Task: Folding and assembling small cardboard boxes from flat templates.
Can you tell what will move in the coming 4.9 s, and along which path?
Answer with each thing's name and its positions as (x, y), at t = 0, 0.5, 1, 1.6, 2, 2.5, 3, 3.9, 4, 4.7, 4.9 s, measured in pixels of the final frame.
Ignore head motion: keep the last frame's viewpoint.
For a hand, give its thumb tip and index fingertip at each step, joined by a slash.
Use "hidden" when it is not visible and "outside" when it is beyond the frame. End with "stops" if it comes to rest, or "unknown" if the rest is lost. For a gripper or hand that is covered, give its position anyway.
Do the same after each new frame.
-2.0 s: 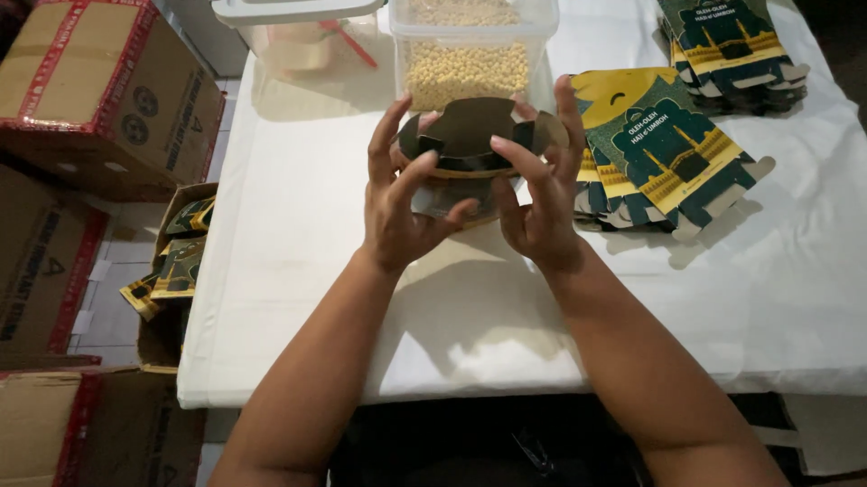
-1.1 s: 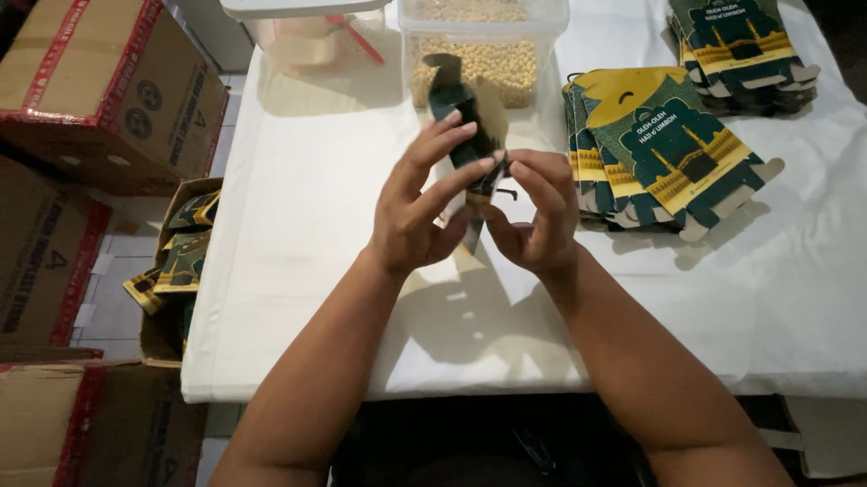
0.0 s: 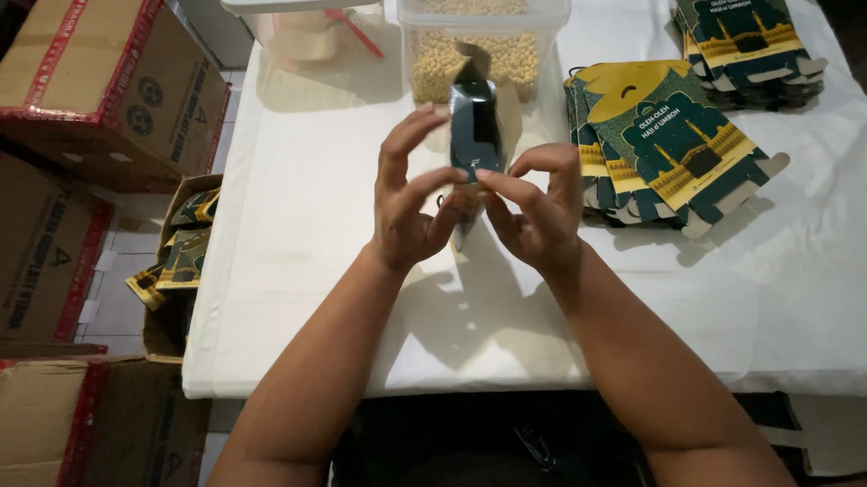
green and yellow cardboard gift box: (475, 142) (485, 135) (492, 136) (480, 132) (479, 126) (476, 136) (487, 144) (487, 146) (488, 146) (487, 153) (477, 150)
left hand: (467, 198)/(468, 173) (449, 167)/(423, 116) (500, 197)/(489, 151) (479, 183)/(479, 170) (480, 189)/(464, 163) (449, 163)/(429, 132) (462, 176)/(465, 151) (487, 180)/(476, 148) (488, 181)/(474, 145) (477, 176)/(469, 155) (469, 172)/(471, 143)
right hand: (483, 195)/(480, 178) (503, 155)/(522, 133) (490, 205)/(494, 174) (486, 179)/(485, 164) (484, 184)/(473, 164) (513, 183)/(528, 153) (483, 163)/(482, 154) (489, 156)/(494, 161) (491, 156)/(497, 162) (499, 159)/(491, 138) (518, 159)/(495, 117)

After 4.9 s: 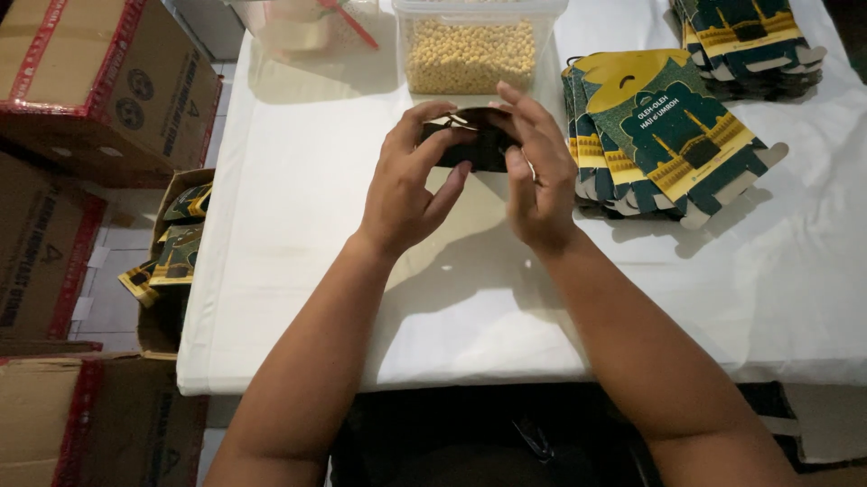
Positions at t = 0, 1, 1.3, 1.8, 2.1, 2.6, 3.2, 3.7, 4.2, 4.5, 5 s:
green and yellow cardboard gift box: (474, 141) (449, 136) (461, 122) (454, 138) (465, 144) (484, 163) (476, 157) (474, 149) (467, 155) stops
left hand: (466, 163)/(468, 134) (458, 156)/(453, 147) (436, 136)/(424, 117) (420, 136)/(388, 115) (486, 228)/(435, 102) (497, 220)/(470, 173) (481, 203)/(456, 160) (492, 194)/(455, 150) (452, 177)/(438, 124) (471, 228)/(447, 151) (475, 203)/(441, 128)
right hand: (516, 150)/(493, 106) (462, 171)/(479, 116) (490, 149)/(504, 125) (459, 184)/(484, 137) (488, 219)/(487, 161) (498, 209)/(520, 127) (490, 172)/(499, 118) (486, 180)/(511, 102) (474, 183)/(513, 116) (481, 209)/(506, 133) (477, 191)/(526, 130)

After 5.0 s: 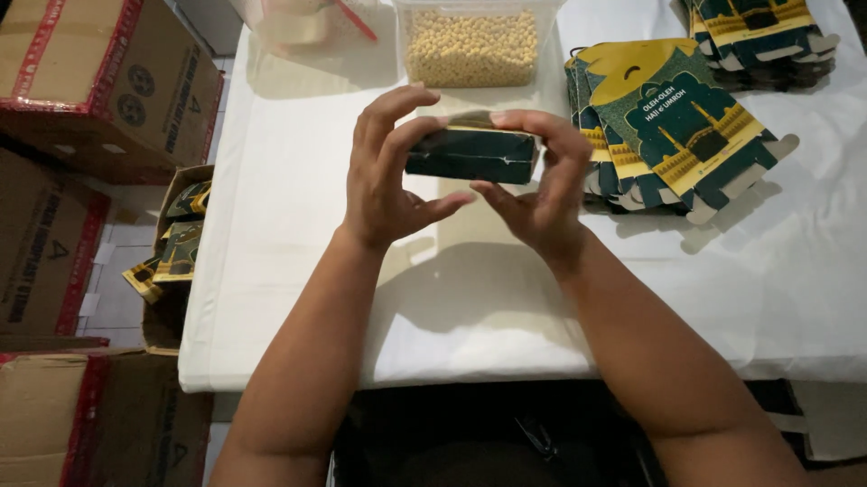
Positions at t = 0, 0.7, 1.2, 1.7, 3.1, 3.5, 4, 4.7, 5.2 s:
green and yellow cardboard gift box: (471, 152) (480, 86) (474, 141) (455, 141) (456, 156) (450, 163) (453, 163) (455, 167) (143, 188)
left hand: (474, 199)/(439, 123) (451, 130)/(371, 76) (492, 183)/(402, 68) (485, 184)/(398, 85) (412, 143)/(421, 108) (432, 149)/(411, 143) (449, 151)/(420, 162) (413, 151)/(433, 101) (138, 211)/(58, 210)
right hand: (476, 187)/(526, 124) (520, 123)/(578, 64) (494, 149)/(513, 105) (524, 124)/(517, 107) (485, 159)/(513, 129) (477, 167)/(502, 138) (456, 173)/(468, 139) (514, 150)/(506, 124) (433, 219)/(424, 180)

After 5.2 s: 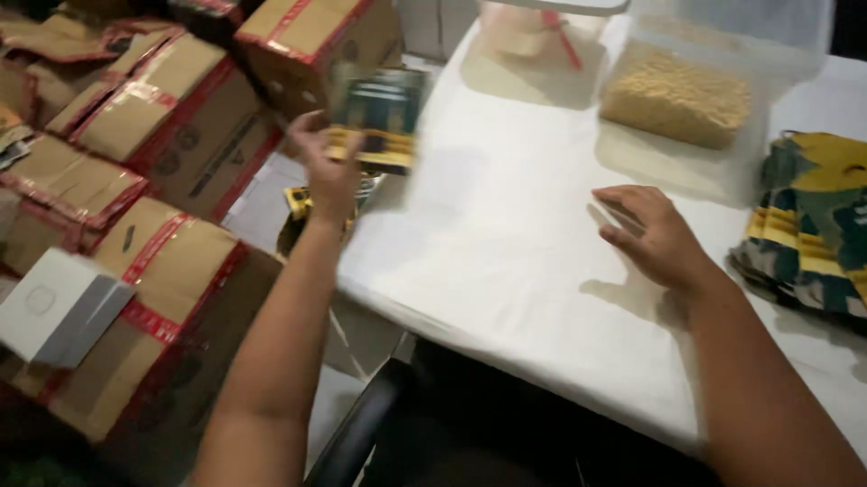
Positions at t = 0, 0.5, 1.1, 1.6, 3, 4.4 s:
green and yellow cardboard gift box: (377, 119) (352, 196) hidden hidden hidden hidden
green and yellow cardboard gift box: (843, 216) (843, 216) (843, 216) outside (718, 119) (727, 144)
left hand: (366, 135)/(319, 114) (328, 180)/(330, 174) (666, 194)/(671, 161) (644, 198)/(643, 174) (677, 219)/(668, 92) (653, 146)/(683, 123)
right hand: (598, 227)/(597, 193) (595, 238)/(592, 206) (722, 191)/(741, 183) outside (678, 211)/(659, 145) (724, 189)/(785, 149)

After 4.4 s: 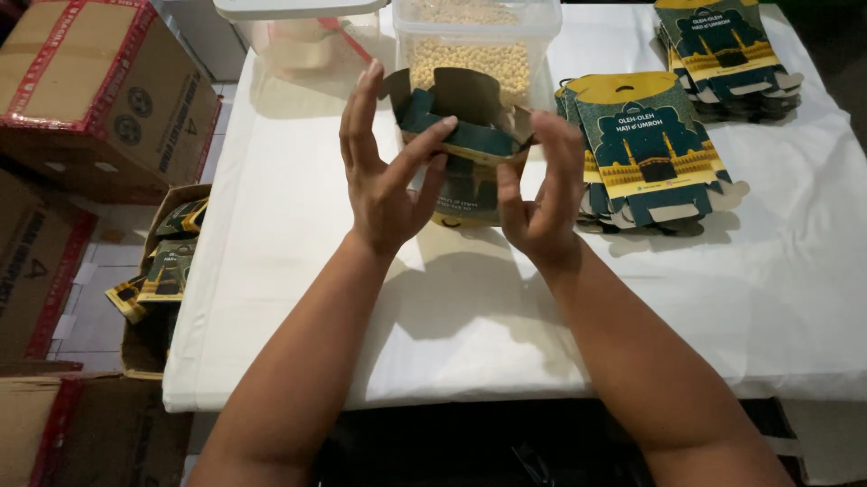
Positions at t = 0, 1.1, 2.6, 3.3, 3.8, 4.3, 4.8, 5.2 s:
green and yellow cardboard gift box: (463, 149) (481, 141) (510, 136) (482, 150) (478, 134) (476, 137) (482, 145) (484, 143)
left hand: (434, 147)/(449, 119) (482, 194)/(466, 132) (492, 194)/(498, 168) (477, 192)/(485, 181) (480, 189)/(463, 151) (439, 164)/(439, 150) (453, 167)/(459, 154) (480, 176)/(464, 149)
right hand: (511, 168)/(538, 121) (481, 184)/(490, 159) (532, 157)/(517, 152) (499, 185)/(500, 173) (484, 218)/(471, 163) (530, 188)/(543, 142) (470, 164)/(479, 154) (483, 152)/(483, 144)

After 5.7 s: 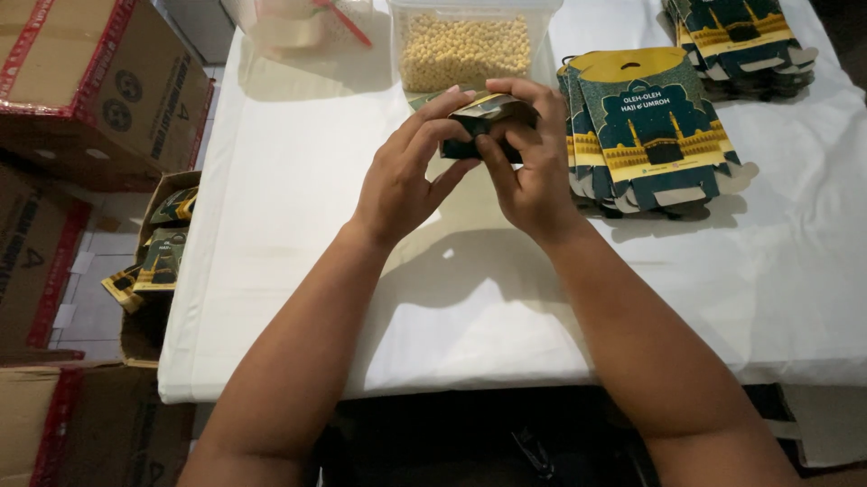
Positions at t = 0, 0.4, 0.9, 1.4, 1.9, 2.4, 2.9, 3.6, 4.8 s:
green and yellow cardboard gift box: (481, 124) (469, 128) (458, 130) (452, 130) (439, 113) (453, 105) (448, 108) (448, 119) (475, 143)
left hand: (477, 156)/(464, 135) (453, 151)/(467, 127) (459, 145)/(472, 127) (464, 148)/(456, 149) (445, 137)/(439, 115) (418, 123)/(408, 100) (414, 129)/(422, 100) (418, 144)/(384, 79) (472, 189)/(453, 151)
right hand: (484, 137)/(481, 138) (512, 134)/(491, 85) (484, 140)/(476, 122) (475, 146)/(468, 114) (473, 141)/(479, 105) (496, 130)/(506, 89) (487, 138)/(498, 99) (452, 174)/(480, 119) (473, 161)/(499, 116)

